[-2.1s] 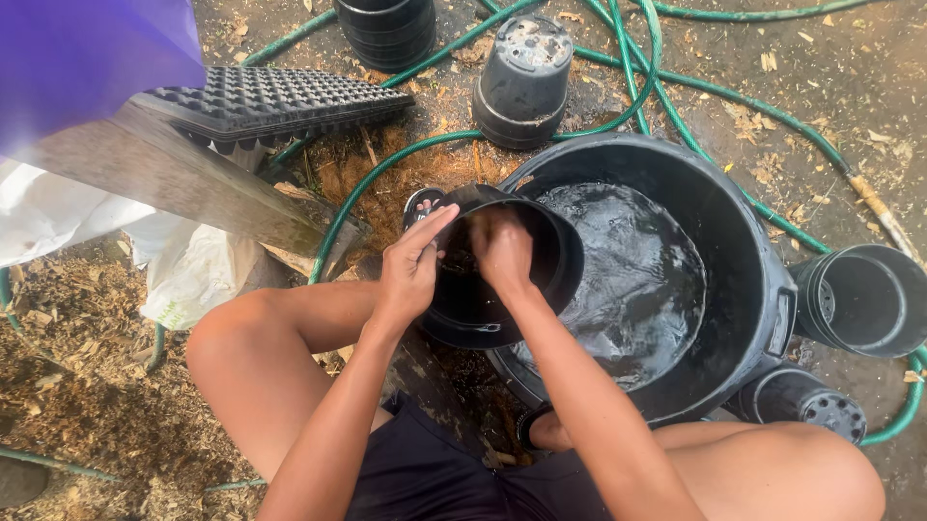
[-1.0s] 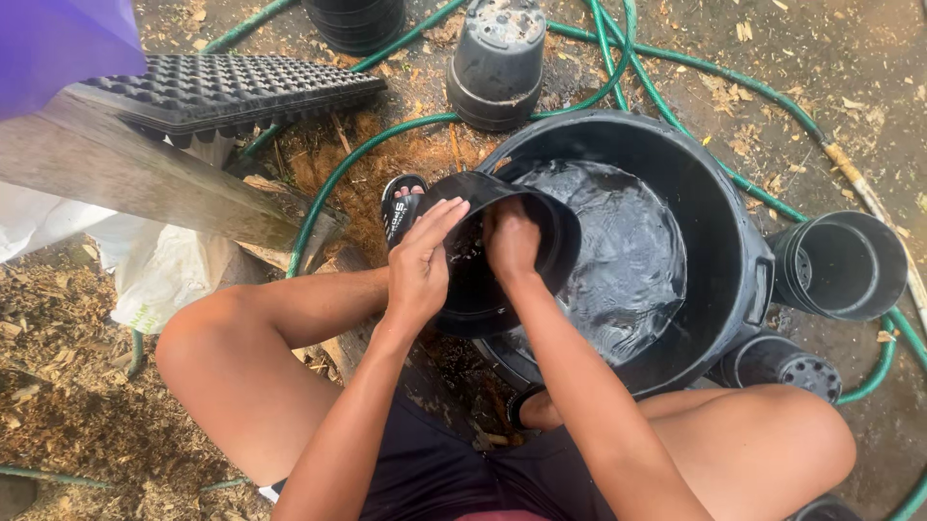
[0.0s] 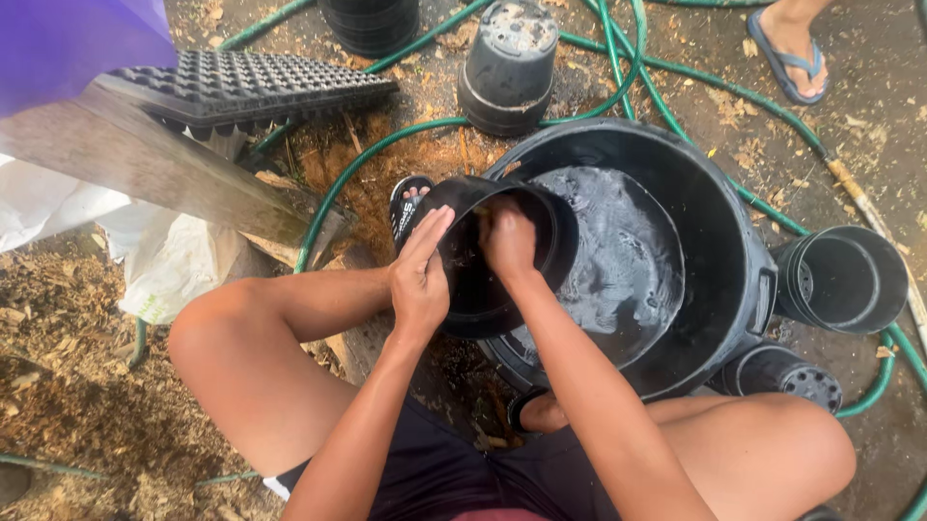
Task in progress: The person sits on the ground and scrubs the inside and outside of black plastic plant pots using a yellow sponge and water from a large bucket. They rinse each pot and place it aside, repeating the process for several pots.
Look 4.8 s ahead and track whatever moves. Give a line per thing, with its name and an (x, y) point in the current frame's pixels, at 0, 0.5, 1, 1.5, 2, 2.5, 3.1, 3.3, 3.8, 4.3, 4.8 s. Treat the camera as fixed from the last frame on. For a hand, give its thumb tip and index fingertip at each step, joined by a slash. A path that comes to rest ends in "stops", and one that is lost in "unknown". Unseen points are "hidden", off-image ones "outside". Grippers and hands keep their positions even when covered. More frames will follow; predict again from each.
yellow sponge: (482, 214) (469, 224) (456, 233) (443, 242) hidden hidden (451, 229) (464, 209) (467, 223) (462, 243) (457, 264)
left hand: (431, 249)/(447, 213) (426, 250)/(442, 215) (419, 254)/(432, 216) (404, 266)/(404, 231) (405, 245)/(418, 212) (436, 244)/(456, 198) (411, 253)/(428, 206) (418, 257)/(437, 207) (402, 255)/(409, 204) (416, 262)/(426, 213) (416, 269)/(430, 220)
right hand: (482, 216)/(480, 208) (471, 206)/(477, 207) (458, 209)/(464, 208) (440, 244)/(446, 243) (488, 226)/(489, 223) (450, 238)/(456, 230) (451, 230)/(450, 220) (458, 206)/(462, 201) (471, 230)/(472, 223) (436, 260)/(438, 258) (469, 274)/(457, 256)

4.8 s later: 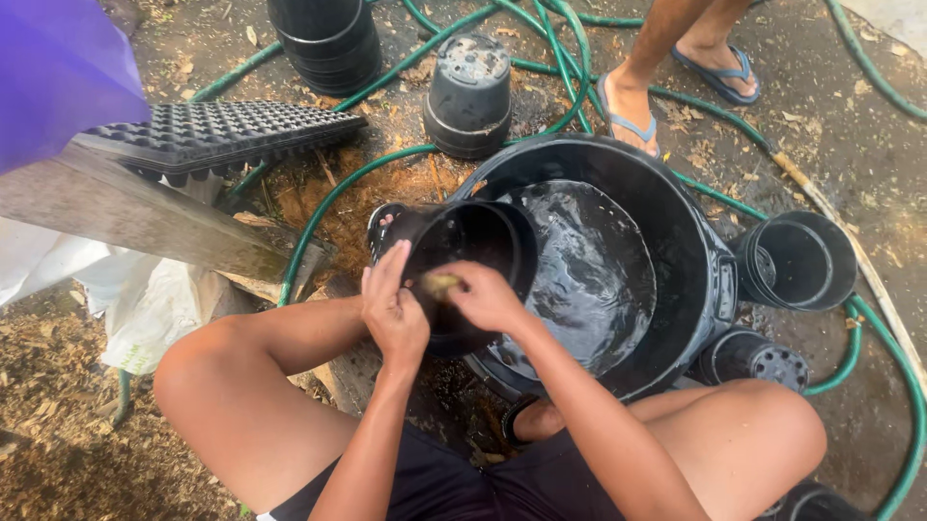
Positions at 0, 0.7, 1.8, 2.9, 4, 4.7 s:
black plastic plant pot: (458, 275) (421, 244) (426, 248) (425, 247) (470, 251) (429, 238)
yellow sponge: (439, 284) (602, 336) (442, 229) (580, 302) (574, 327) hidden
left hand: (398, 292)/(406, 243) (414, 258)/(383, 205) (423, 263)/(406, 203) (414, 258)/(404, 202) (535, 280)/(507, 216) (423, 250)/(404, 194)
right hand: (451, 292)/(438, 276) (609, 315)/(606, 313) (443, 237)/(448, 221) (588, 283)/(579, 285) (583, 304)/(579, 302) (419, 289)/(407, 282)

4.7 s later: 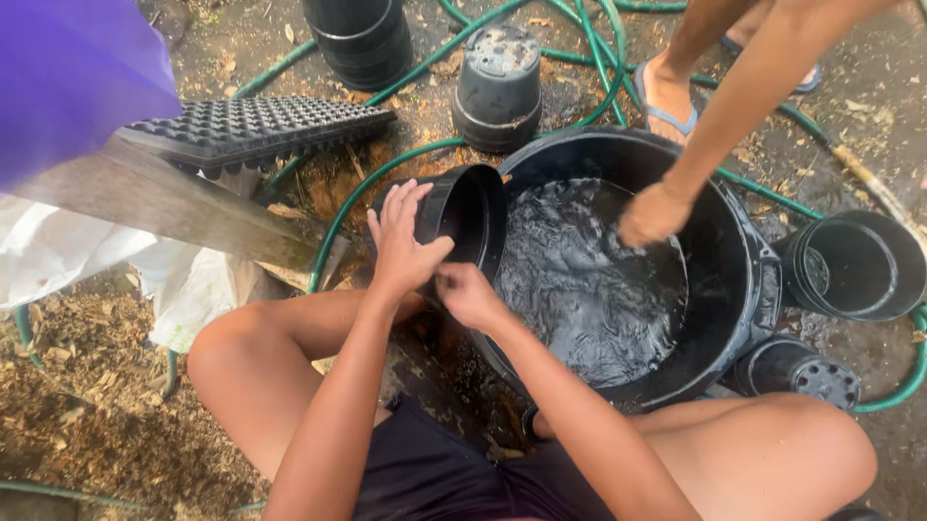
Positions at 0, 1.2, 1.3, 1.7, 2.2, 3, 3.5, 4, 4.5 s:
black plastic plant pot: (452, 232) (453, 245) (451, 247) (532, 272) (612, 248) (596, 219) (578, 202) (556, 196) (561, 192)
yellow sponge: hidden (521, 280) (548, 298) (565, 308) (585, 320) (569, 302) (574, 291) (575, 293) (584, 289)
left hand: (446, 243)/(428, 188) (456, 277)/(461, 207) (454, 281)/(461, 210) (512, 343)/(563, 295) (494, 322)/(491, 285) (522, 287)/(517, 280) (544, 273)/(546, 266) (547, 274)/(552, 273) (491, 262)/(487, 243)
right hand: (443, 282)/(431, 275) (525, 272)/(523, 265) (540, 279)/(551, 283) (559, 284)/(564, 270) (599, 297)/(630, 293) (577, 279)/(562, 279) (590, 266)/(580, 285) (593, 268)/(596, 267) (601, 261)/(600, 262)

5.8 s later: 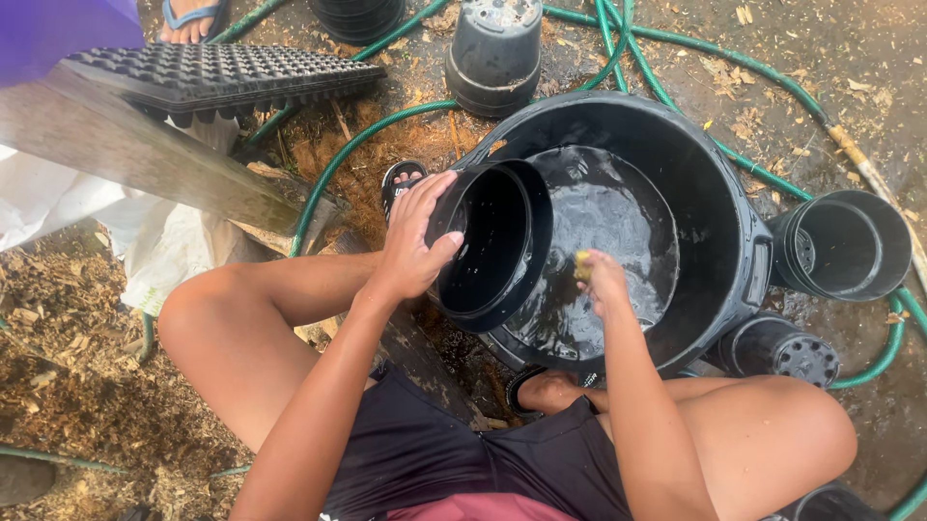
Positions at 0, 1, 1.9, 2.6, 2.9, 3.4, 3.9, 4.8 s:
black plastic plant pot: (485, 243) (416, 198) (407, 184) (410, 194) (426, 199) (456, 225) (446, 209) (451, 203)
yellow sponge: (582, 265) (578, 285) stops
small wooden stick: hidden hidden hidden hidden outside hidden hidden (520, 282)
left hand: (457, 240)/(450, 179) (362, 155)/(382, 133) (346, 147)/(370, 136) (353, 168)/(366, 141) (374, 173)/(384, 142) (393, 201)/(409, 169) (394, 216)/(386, 160) (424, 206)/(410, 146)
right hand: (584, 252)/(581, 242) (747, 425)/(749, 411) (613, 458)/(623, 467) (643, 459)/(632, 463) outside unknown

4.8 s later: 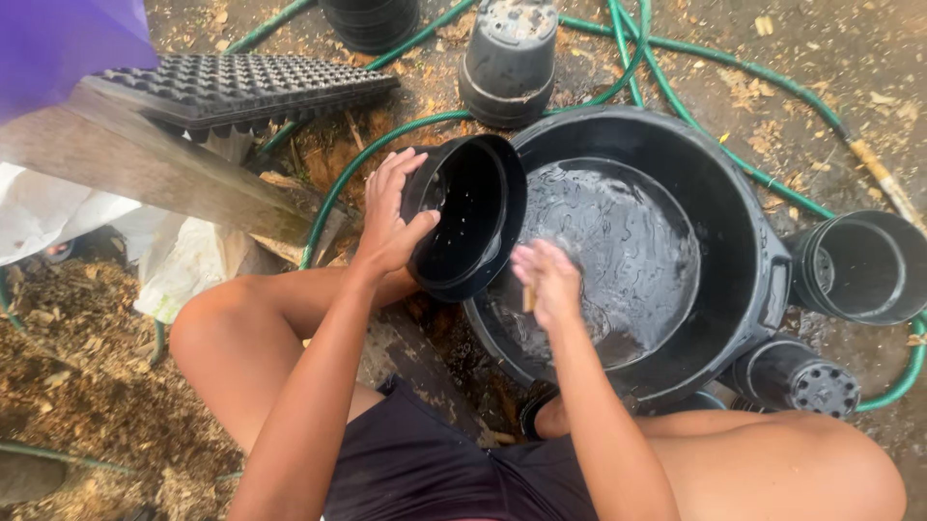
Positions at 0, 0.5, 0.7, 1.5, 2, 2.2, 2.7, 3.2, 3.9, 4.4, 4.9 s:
small wooden stick: (529, 295) (565, 331) (559, 330) (466, 214) hidden hidden hidden hidden hidden hidden hidden
left hand: (434, 219)/(422, 159) (440, 209)/(430, 161) (442, 212)/(430, 164) (450, 216)/(432, 167) (453, 219)/(437, 169) stops
right hand: (540, 246)/(532, 238) (574, 291)/(570, 287) (569, 282)/(565, 279) (464, 216)/(466, 214) (462, 225)/(466, 221) (459, 230)/(465, 221) (461, 224)/(467, 215) (463, 221)/(466, 209) (462, 220)/(465, 208) (459, 219)/(463, 205) (452, 212)/(458, 198)

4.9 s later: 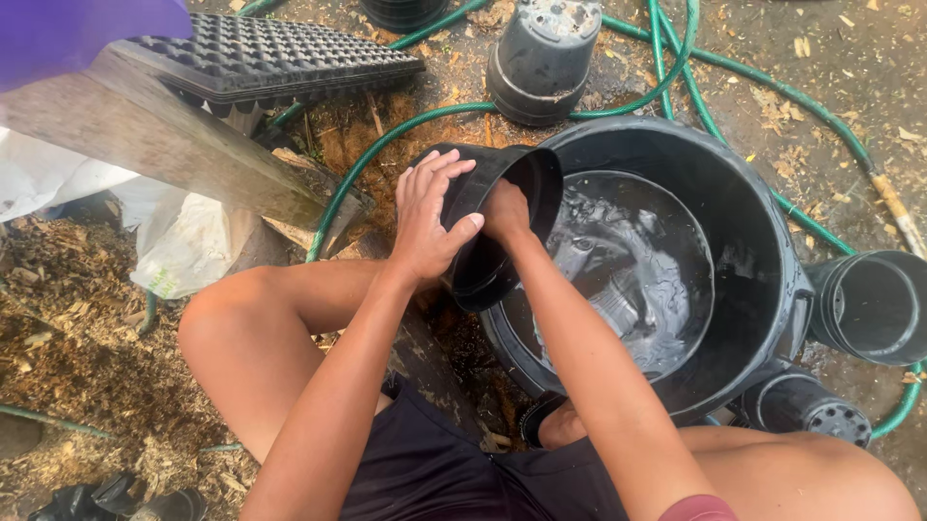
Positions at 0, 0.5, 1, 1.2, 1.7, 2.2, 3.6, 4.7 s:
black plastic plant pot: (492, 224) (492, 223) (492, 223) (491, 223) (490, 225) (482, 225) (472, 238) (491, 210)
small wooden stick: hidden hidden hidden (495, 213) (546, 238) (594, 260) (532, 254) (613, 233)
left hand: (480, 221)/(468, 165) (480, 220)/(468, 163) (479, 217)/(465, 163) (483, 223)/(469, 166) (513, 244)/(502, 180) (495, 231)/(487, 170) (441, 270)/(456, 200) (294, 176)/(393, 147)
right hand: (467, 207)/(473, 193) (466, 206)/(472, 193) (470, 231)/(471, 234) (507, 221)/(503, 217) (633, 302)/(625, 302) (584, 255)/(575, 246) (514, 263)/(516, 251) (575, 231)/(602, 187)

